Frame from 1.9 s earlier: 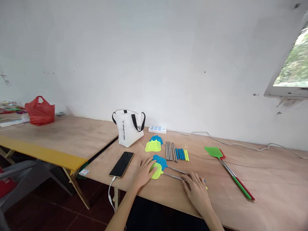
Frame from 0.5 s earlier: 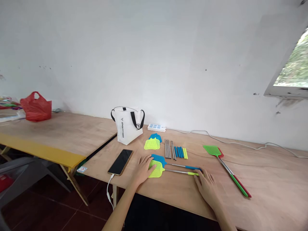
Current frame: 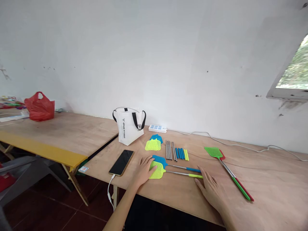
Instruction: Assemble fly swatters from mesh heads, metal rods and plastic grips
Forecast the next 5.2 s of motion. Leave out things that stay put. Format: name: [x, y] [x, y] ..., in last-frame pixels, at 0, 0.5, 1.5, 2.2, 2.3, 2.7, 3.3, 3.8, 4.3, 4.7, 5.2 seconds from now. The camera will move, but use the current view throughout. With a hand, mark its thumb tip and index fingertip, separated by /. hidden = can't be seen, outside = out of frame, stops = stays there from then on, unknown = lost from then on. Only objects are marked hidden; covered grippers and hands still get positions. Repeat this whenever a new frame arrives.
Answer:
yellow fly swatter: [173, 172] [173, 172] [173, 172] [173, 172] [173, 172] [173, 172] [174, 175] [175, 177] [173, 178] [178, 173] [182, 174]
left hand: [156, 166]/[156, 160] [156, 166]/[156, 160] [156, 166]/[156, 160] [156, 166]/[156, 160] [156, 166]/[155, 160] [156, 166]/[156, 160] [157, 168]/[153, 159] [158, 168]/[153, 162] [171, 177]/[171, 178] [162, 168]/[160, 174] [159, 169]/[150, 173]
right hand: [198, 179]/[198, 168] [198, 180]/[199, 170] [198, 179]/[199, 170] [198, 179]/[199, 170] [198, 179]/[199, 170] [198, 179]/[199, 170] [198, 179]/[198, 177] [192, 180]/[189, 175] [183, 182]/[181, 186] [201, 180]/[200, 183] [218, 180]/[222, 184]

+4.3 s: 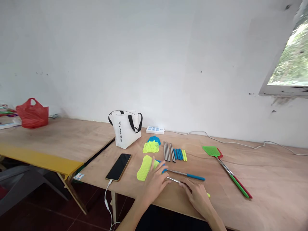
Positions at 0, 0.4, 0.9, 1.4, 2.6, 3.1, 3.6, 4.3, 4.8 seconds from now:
yellow fly swatter: [172, 180] [177, 174] [180, 176] [176, 175] [171, 190] [172, 189] [181, 180] [187, 178] [180, 186]
left hand: [170, 179]/[170, 180] [160, 170]/[159, 176] [157, 171]/[148, 177] [166, 172]/[161, 178] [174, 192]/[166, 193] [175, 193]/[165, 192] [168, 182]/[157, 181] [156, 167]/[149, 178] [169, 181]/[169, 188]
right hand: [182, 183]/[181, 188] [200, 180]/[199, 183] [217, 179]/[221, 182] [206, 182]/[208, 183] [176, 193]/[175, 189] [177, 193]/[175, 190] [202, 184]/[203, 191] [218, 182]/[219, 187] [192, 189]/[190, 188]

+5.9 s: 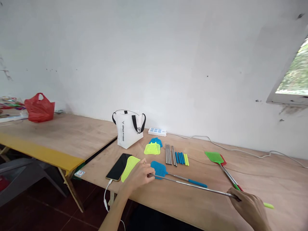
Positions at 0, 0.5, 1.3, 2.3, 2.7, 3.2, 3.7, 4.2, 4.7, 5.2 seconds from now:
yellow fly swatter: [190, 185] [190, 186] [177, 199] [173, 188] [174, 183] [173, 178] stops
left hand: [151, 175]/[149, 180] [150, 171]/[150, 178] [173, 195]/[174, 201] [171, 187]/[168, 189] [169, 181]/[170, 181] [162, 176]/[166, 175] [169, 182]/[169, 183] stops
right hand: [230, 194]/[228, 199] [227, 191]/[229, 201] [184, 199]/[182, 202] [181, 191]/[178, 189] [186, 188]/[182, 183] [190, 190]/[181, 179] [185, 189]/[180, 188] stops

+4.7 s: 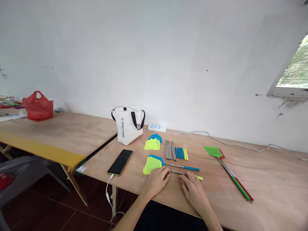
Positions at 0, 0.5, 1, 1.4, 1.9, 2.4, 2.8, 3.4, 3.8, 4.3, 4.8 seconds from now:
yellow fly swatter: [172, 171] [172, 171] [172, 172] [171, 178] [212, 162] [217, 170] [218, 168] [217, 170] [219, 169] [220, 172] [220, 172]
blue fly swatter: [173, 165] [173, 165] [173, 167] [172, 174] [209, 163] [220, 168] [220, 169] [220, 169] [223, 169] [224, 171] [224, 171]
left hand: [169, 175]/[169, 176] [168, 175]/[169, 176] [168, 175]/[169, 176] [176, 183]/[173, 186] [175, 181]/[170, 188] [174, 180]/[169, 188] [175, 180]/[169, 188] [174, 180]/[168, 188] [174, 180]/[167, 188] [174, 180]/[169, 188] [170, 175]/[170, 173]
right hand: [184, 181]/[179, 180] [184, 181]/[179, 180] [184, 179]/[182, 173] [183, 179]/[179, 181] [220, 173]/[217, 171] [228, 186]/[222, 179] [228, 181]/[223, 176] [228, 182]/[226, 181] [230, 183]/[225, 176] [213, 181]/[208, 172] [196, 180]/[193, 171]

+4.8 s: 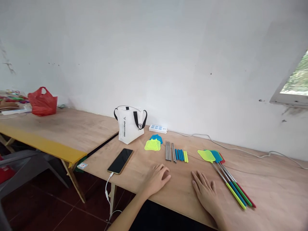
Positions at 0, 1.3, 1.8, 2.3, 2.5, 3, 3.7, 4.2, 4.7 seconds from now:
stack of yellow mesh heads: [153, 145] [151, 151] [148, 163] [148, 164] stops
metal rod: [174, 153] [174, 153] [174, 153] [173, 152] [174, 154] [186, 186] [175, 180] stops
metal rod: [172, 152] [172, 152] [172, 152] [172, 152] [172, 153] [184, 186] [175, 182] stops
yellow plastic grip: [185, 157] [185, 157] [185, 157] [185, 157] [185, 157] [185, 157] [185, 157] [186, 159] [193, 167]
yellow plastic grip: [187, 157] [187, 157] [187, 157] [187, 157] [187, 157] [187, 157] [187, 157] [189, 159] [195, 166]
left hand: [169, 177]/[169, 175] [156, 157]/[158, 150] [154, 170]/[157, 165] [155, 169]/[158, 162] [155, 169]/[159, 162] [153, 168]/[158, 160] [172, 182]/[172, 180] stops
right hand: [195, 182]/[192, 174] [195, 183]/[192, 173] [195, 183]/[191, 173] [174, 168]/[171, 160] [174, 171]/[171, 164] [193, 210]/[191, 204] [184, 173]/[182, 174] [191, 167]/[188, 165] [199, 173]/[195, 169]

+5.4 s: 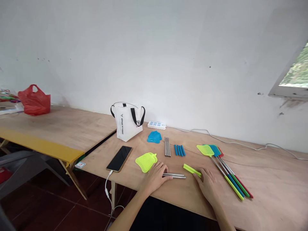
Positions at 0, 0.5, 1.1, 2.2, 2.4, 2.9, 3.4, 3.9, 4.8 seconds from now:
metal rod: [173, 175] [173, 171] [171, 170] [162, 167] [161, 169] [162, 169] [162, 168] [162, 169] [170, 175]
metal rod: [174, 177] [173, 174] [171, 172] [171, 175] [170, 174] [169, 171] [169, 170] [163, 175] [168, 177]
yellow plastic grip: [191, 171] [191, 171] [189, 170] [177, 165] [177, 167] [177, 166] [177, 166] [178, 167] [182, 175]
yellow plastic grip: [193, 169] [194, 169] [192, 168] [192, 167] [193, 169] [187, 170] [188, 170] [179, 176] [181, 178]
left hand: [172, 175]/[167, 175] [170, 174]/[169, 174] [168, 172]/[168, 173] [170, 175]/[169, 173] [170, 175]/[168, 174] [168, 170]/[167, 171] [168, 170]/[167, 171] [171, 175]/[170, 175] [167, 180]/[173, 179]
right hand: [196, 174]/[195, 171] [198, 171]/[196, 170] [197, 172]/[193, 172] [193, 174]/[189, 169] [197, 173]/[197, 170] [195, 174]/[191, 170] [196, 173]/[192, 171] [187, 177]/[183, 175] [182, 180]/[177, 173]

